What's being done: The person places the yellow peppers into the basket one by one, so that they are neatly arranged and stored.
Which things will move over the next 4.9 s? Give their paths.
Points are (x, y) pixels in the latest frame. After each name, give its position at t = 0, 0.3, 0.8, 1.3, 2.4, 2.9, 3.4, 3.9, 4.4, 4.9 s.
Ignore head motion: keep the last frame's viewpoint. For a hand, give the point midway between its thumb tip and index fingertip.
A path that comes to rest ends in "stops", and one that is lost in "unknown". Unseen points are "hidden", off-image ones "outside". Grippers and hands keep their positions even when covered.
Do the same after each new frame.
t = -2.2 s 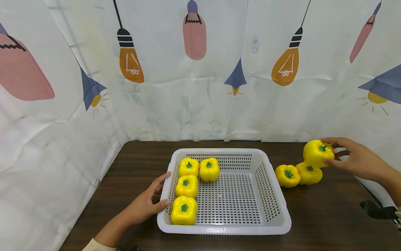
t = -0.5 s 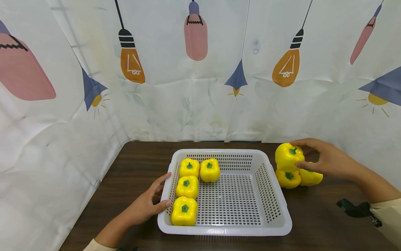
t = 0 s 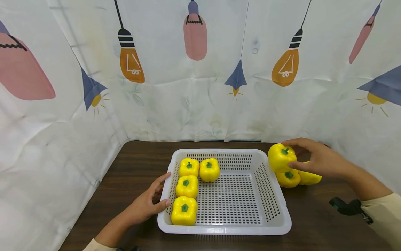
yellow bell pepper: (282, 158) (276, 159) (267, 161) (260, 164) (247, 170) (241, 171) (236, 171) (228, 173) (223, 175) (218, 178)
right hand: (282, 156) (277, 157) (267, 160) (260, 162) (246, 169) (239, 171) (234, 171) (225, 172) (219, 175) (215, 178)

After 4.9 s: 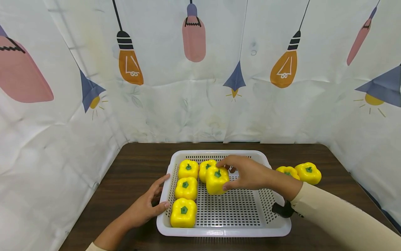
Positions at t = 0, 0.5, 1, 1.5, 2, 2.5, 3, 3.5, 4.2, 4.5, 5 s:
yellow bell pepper: (217, 180) (213, 185) (211, 188) (210, 188) stops
right hand: (214, 180) (210, 185) (207, 188) (206, 189) (205, 189) (203, 191) (204, 191) (210, 180) (233, 170) (247, 168) (267, 166)

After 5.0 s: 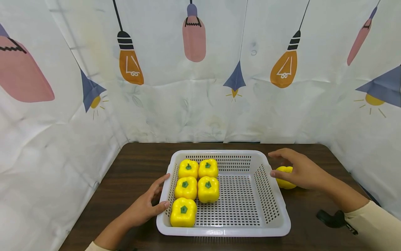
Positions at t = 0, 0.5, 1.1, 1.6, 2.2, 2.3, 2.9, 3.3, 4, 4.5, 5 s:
yellow bell pepper: (307, 173) (307, 173) (307, 173) (307, 173) (308, 174) (308, 174) (309, 176) (311, 172) (311, 165) (303, 165) (293, 167)
right hand: (267, 166) (282, 166) (294, 167) (300, 170) (302, 170) (302, 171) (306, 174) (309, 171) (312, 163) (304, 165) (296, 168)

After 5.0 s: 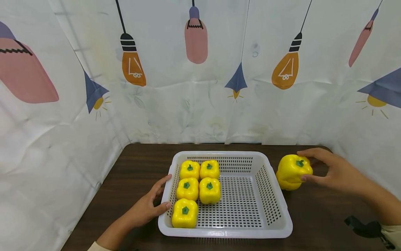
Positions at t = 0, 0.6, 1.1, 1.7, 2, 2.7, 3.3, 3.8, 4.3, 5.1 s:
yellow bell pepper: (294, 169) (285, 173) (275, 176) (264, 181) (259, 186) (250, 192) (239, 200) (229, 205) (222, 207) (214, 211)
right hand: (297, 169) (286, 173) (275, 176) (263, 182) (258, 187) (247, 194) (236, 202) (224, 207) (216, 209) (207, 212)

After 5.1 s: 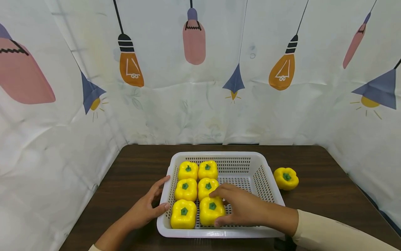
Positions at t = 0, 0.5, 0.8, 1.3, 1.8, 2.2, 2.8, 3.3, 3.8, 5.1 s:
right hand: (206, 213) (203, 215) (203, 216) (210, 212) (224, 203) (242, 191) (262, 178) (272, 174) (277, 175) (282, 173)

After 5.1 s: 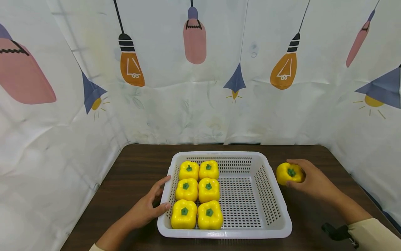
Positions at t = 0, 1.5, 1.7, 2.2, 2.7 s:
yellow bell pepper: (290, 174) (272, 176) (265, 180) (251, 191) (243, 199)
right hand: (283, 174) (266, 177) (259, 182) (244, 195) (235, 203)

